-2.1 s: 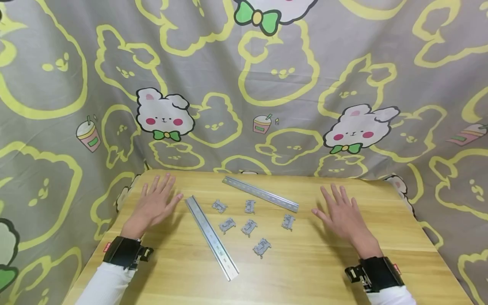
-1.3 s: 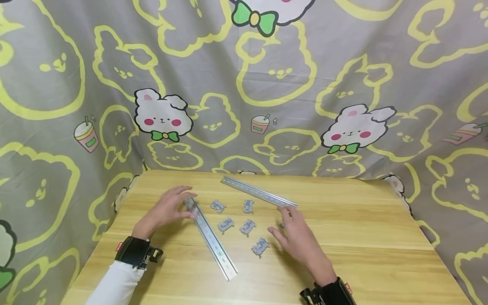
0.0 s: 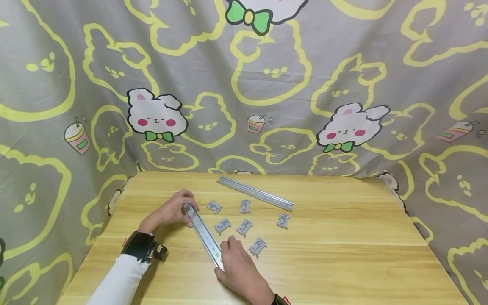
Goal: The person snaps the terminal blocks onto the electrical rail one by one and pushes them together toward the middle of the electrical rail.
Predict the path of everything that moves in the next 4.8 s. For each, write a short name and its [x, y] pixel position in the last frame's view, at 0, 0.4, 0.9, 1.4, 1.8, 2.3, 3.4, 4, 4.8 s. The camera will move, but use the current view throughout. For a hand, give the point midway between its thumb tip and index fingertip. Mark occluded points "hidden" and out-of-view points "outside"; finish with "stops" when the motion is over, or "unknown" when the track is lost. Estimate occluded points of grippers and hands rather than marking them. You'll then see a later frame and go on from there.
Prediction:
slotted metal DIN rail: [207, 236] [207, 237] [210, 245] [223, 254] [237, 259] [250, 259] [254, 250] stops
gray terminal block: [258, 247] [258, 247] [258, 247] [258, 247] [258, 247] [259, 243] [260, 234] stops
left hand: [194, 220] [192, 222] [193, 230] [200, 242] [208, 251] [217, 256] [221, 251] stops
right hand: [218, 263] [223, 265] [234, 272] [251, 278] [267, 274] [281, 266] [284, 255] [281, 252] [255, 235]

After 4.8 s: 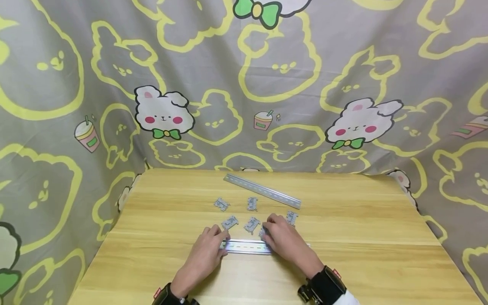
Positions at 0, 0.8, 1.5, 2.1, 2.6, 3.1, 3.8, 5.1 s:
gray terminal block: [265, 232] [278, 230] [315, 244] [312, 247] [312, 247] [300, 246] [278, 246] [253, 245]
right hand: [263, 233] [276, 231] [317, 245] [315, 249] [315, 249] [303, 249] [279, 249] [253, 248]

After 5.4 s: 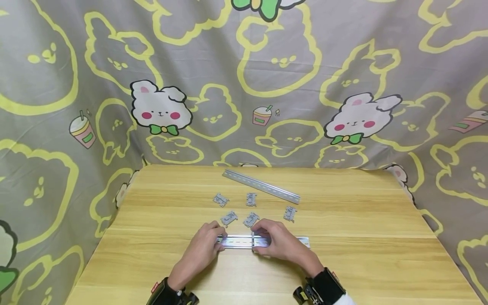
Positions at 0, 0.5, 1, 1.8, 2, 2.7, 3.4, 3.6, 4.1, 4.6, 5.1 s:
gray terminal block: [290, 213] [290, 213] [290, 214] [289, 214] [290, 215] [304, 231] [311, 241] [312, 241] [310, 242] [295, 241] [277, 241]
right hand: [253, 243] [254, 243] [285, 214] [287, 217] [287, 217] [305, 233] [314, 244] [313, 245] [312, 245] [296, 245] [278, 244]

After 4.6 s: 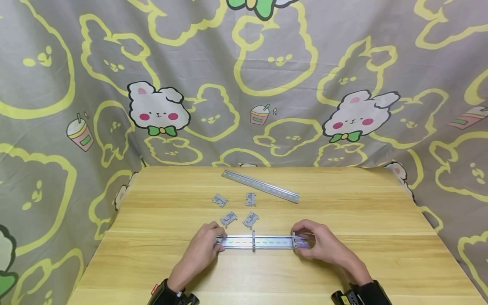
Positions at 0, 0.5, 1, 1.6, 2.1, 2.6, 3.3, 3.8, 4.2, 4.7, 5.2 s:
gray terminal block: [294, 241] [277, 241] [263, 240] [258, 241] stops
gray terminal block: [251, 219] [251, 219] [251, 219] [251, 219] [251, 219] [251, 219] [251, 216] [287, 222] [305, 237] [312, 240] [311, 241]
right hand: [296, 244] [278, 243] [264, 243] [258, 243] [262, 225] [249, 220] [250, 220] [285, 224] [305, 238] [314, 243] [312, 244]

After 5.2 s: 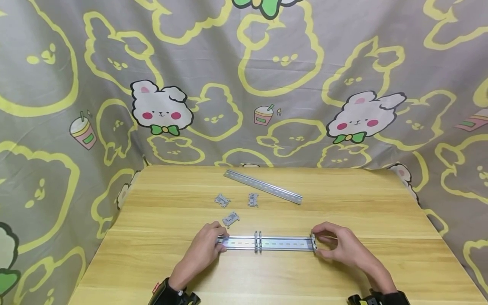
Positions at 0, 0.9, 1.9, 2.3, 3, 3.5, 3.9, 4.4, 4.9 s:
slotted metal DIN rail: [264, 244] [264, 243] [264, 242] [264, 242] [263, 243] [261, 239] [260, 232] [259, 227] [259, 224]
gray terminal block: [256, 241] [256, 241] [256, 241] [256, 241] [256, 241] [255, 237] [255, 230] [254, 225] [254, 223]
gray terminal block: [260, 241] [260, 241] [260, 241] [258, 241] [259, 241] [257, 237] [257, 230] [256, 225] [256, 223]
gray terminal block: [314, 242] [286, 241] [262, 241] [260, 241] [260, 241] [260, 237] [259, 230] [258, 225] [258, 223]
gray terminal block: [231, 219] [231, 219] [231, 219] [231, 219] [231, 219] [231, 219] [232, 215] [234, 211] [234, 208]
left hand: [227, 244] [227, 244] [227, 244] [228, 244] [228, 244] [227, 241] [228, 235] [228, 229] [227, 226]
right hand: [315, 246] [287, 244] [263, 243] [261, 243] [282, 243] [293, 241] [292, 235] [290, 228] [289, 226]

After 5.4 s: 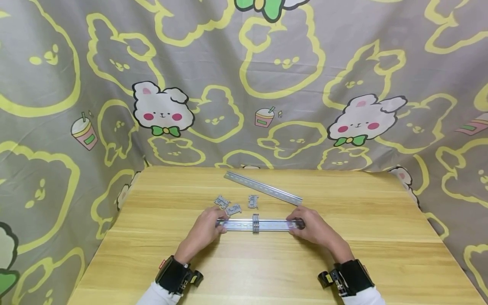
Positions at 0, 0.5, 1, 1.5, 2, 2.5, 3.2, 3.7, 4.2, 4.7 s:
slotted metal DIN rail: [263, 188] [263, 188] [263, 188] [263, 188] [264, 189] [264, 189] [265, 203] [265, 240] [266, 252] [267, 255]
left hand: [228, 227] [228, 226] [225, 200] [238, 179] [241, 183] [240, 183] [233, 200] [230, 240] [233, 254] [233, 256]
right hand: [289, 228] [289, 227] [291, 210] [286, 199] [288, 200] [290, 199] [297, 210] [301, 243] [300, 256] [300, 257]

